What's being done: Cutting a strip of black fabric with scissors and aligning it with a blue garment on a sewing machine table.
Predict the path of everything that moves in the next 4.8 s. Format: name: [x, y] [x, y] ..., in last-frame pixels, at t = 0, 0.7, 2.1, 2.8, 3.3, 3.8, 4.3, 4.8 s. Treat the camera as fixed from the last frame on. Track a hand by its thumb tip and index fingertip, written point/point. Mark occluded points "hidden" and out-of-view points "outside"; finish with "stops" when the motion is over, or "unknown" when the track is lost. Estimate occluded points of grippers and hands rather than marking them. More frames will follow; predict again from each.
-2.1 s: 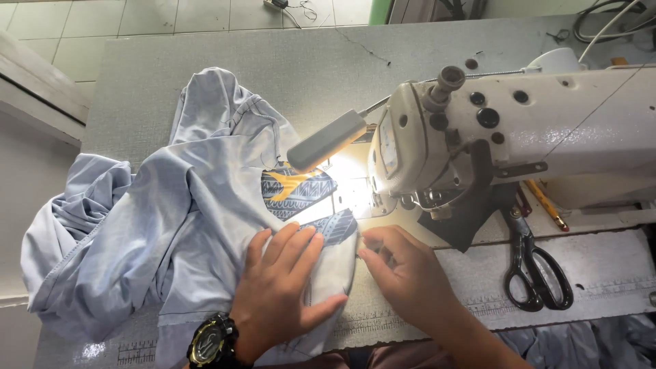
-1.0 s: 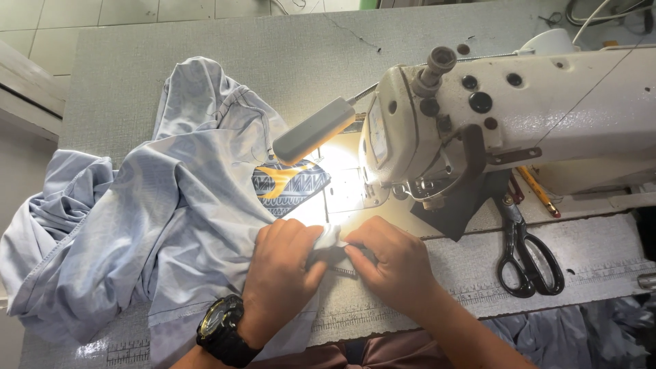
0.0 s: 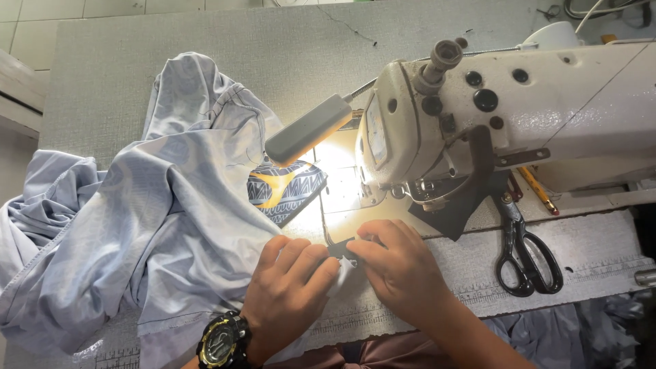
light blue shirt with patterned collar: [166, 205] [167, 209] [168, 214] [168, 216] [170, 214] [167, 214] [175, 215] [177, 214]
left hand: [330, 262]/[329, 271] [330, 278]/[334, 278] [331, 284]/[332, 274] [326, 287]/[329, 278] [313, 276]/[317, 265] [335, 282]/[328, 284] [325, 285]/[305, 301] [342, 280]/[336, 289]
right hand: [372, 253]/[352, 246] [369, 283]/[349, 275] [364, 280]/[350, 262] [352, 288]/[343, 284] [337, 286]/[343, 294] [344, 288]/[343, 289] [350, 285]/[345, 289] [358, 277]/[355, 278]

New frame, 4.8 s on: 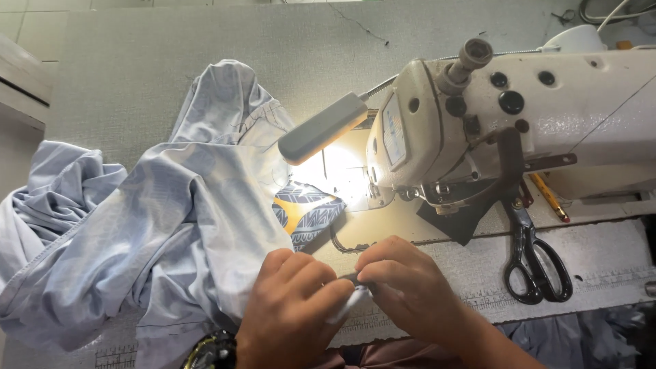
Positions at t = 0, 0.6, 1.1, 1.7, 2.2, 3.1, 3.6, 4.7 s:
light blue shirt with patterned collar: [182, 210] [189, 210] [186, 212] [177, 225] [170, 224] [205, 180] [187, 182] [178, 186]
left hand: [349, 283]/[343, 292] [346, 294]/[340, 304] [342, 318]/[345, 291] [319, 346]/[328, 334] [99, 279]/[112, 270] [192, 166]/[161, 124] [323, 278]/[337, 276] [334, 287]/[330, 287]
right hand: [366, 280]/[362, 281] [376, 300]/[365, 293] [372, 307]/[368, 304] [343, 257]/[328, 241] [342, 284]/[344, 292] [350, 276]/[353, 290] [352, 266]/[352, 270] [353, 275]/[351, 280]

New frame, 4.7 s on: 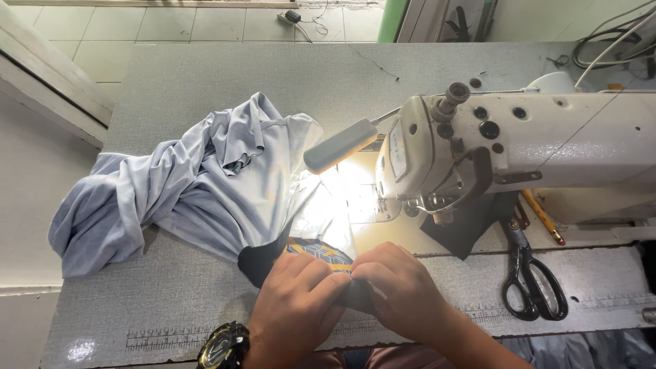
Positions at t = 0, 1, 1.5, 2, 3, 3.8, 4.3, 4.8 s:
light blue shirt with patterned collar: [217, 190] [220, 199] [218, 213] [221, 212] [228, 204] stops
left hand: [343, 286]/[340, 286] [339, 306]/[339, 297] [318, 265]/[323, 260] [326, 308]/[326, 317] [346, 320]/[350, 324] [350, 323]/[350, 311] [347, 325]/[349, 315] [348, 325]/[348, 319]
right hand: [361, 276]/[358, 281] [350, 327]/[349, 306] [351, 330]/[351, 312] [356, 310]/[356, 294] [366, 299]/[369, 295] [365, 320]/[359, 293] [364, 309]/[352, 294] [352, 231]/[360, 255]

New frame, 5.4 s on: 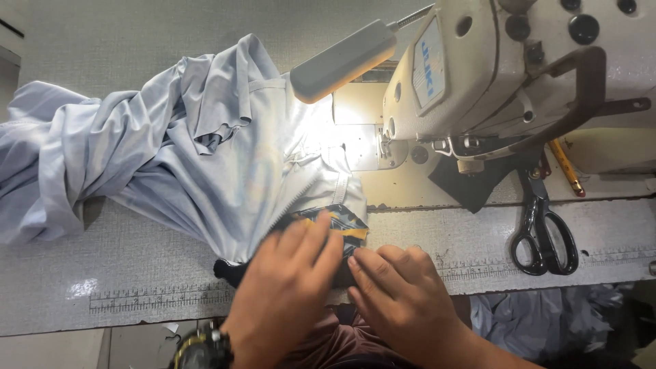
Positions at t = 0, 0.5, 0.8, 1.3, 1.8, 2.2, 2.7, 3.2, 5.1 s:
light blue shirt with patterned collar: [187, 156] [188, 154] [188, 152] [189, 153] [188, 154] [208, 162] [214, 156] [186, 154] [207, 159]
black fabric strip: [477, 182] [477, 182] [477, 182] [477, 182] [477, 182] [502, 161] [490, 178] [501, 163] outside
left hand: [330, 262]/[335, 233] [348, 267]/[344, 256] [341, 272]/[344, 249] [345, 274]/[347, 253] [399, 247]/[397, 251] [492, 185]/[463, 171] [489, 214]/[450, 160] [488, 188]/[489, 152] outside
right hand: [351, 285]/[352, 262] [354, 282]/[361, 253] [353, 283]/[359, 251] [362, 280]/[366, 254] [373, 281]/[370, 278] [389, 283]/[385, 270] [389, 290]/[397, 288] [375, 282]/[366, 252] [369, 281]/[374, 265]

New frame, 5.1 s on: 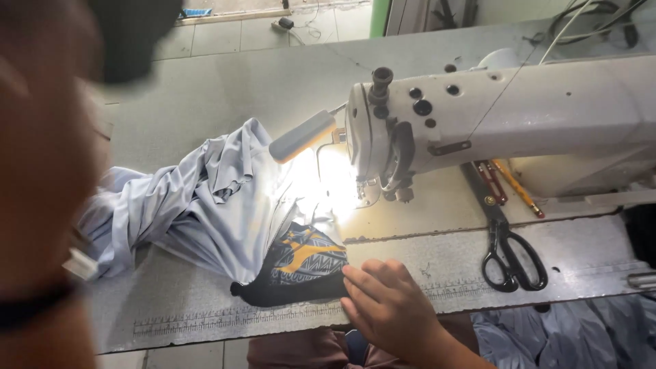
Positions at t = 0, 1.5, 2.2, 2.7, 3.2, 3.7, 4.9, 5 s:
light blue shirt with patterned collar: [215, 210] [201, 211] stops
black fabric strip: [133, 36] [277, 183] stops
left hand: [38, 103]/[76, 39] [316, 277]/[323, 262] [321, 278]/[328, 264] [327, 278]/[333, 268] [327, 277]/[331, 268] [326, 273]/[332, 269] stops

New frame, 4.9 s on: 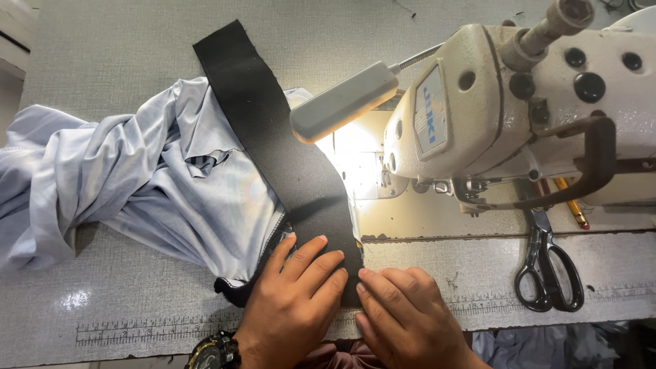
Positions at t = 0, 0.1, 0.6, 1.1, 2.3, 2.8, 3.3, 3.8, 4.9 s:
light blue shirt with patterned collar: [169, 184] [169, 185] [171, 181] [179, 145] [182, 140] [188, 126] stops
black fabric strip: [283, 159] [283, 159] [289, 154] [319, 104] [324, 97] [333, 87] stops
left hand: [338, 281]/[343, 277] [341, 282]/[343, 277] [340, 276]/[348, 266] [365, 227]/[369, 215] [374, 200]/[379, 162] [374, 195]/[371, 202] [372, 204]/[366, 213] [371, 205]/[369, 206] [350, 194]/[345, 207]
right hand: [359, 314]/[361, 293] [359, 315]/[361, 291] [362, 298]/[368, 276] [386, 244]/[391, 223] [390, 235]/[392, 214] [390, 232]/[394, 210] [393, 231]/[392, 208] [394, 228]/[393, 212] [393, 227]/[394, 213]

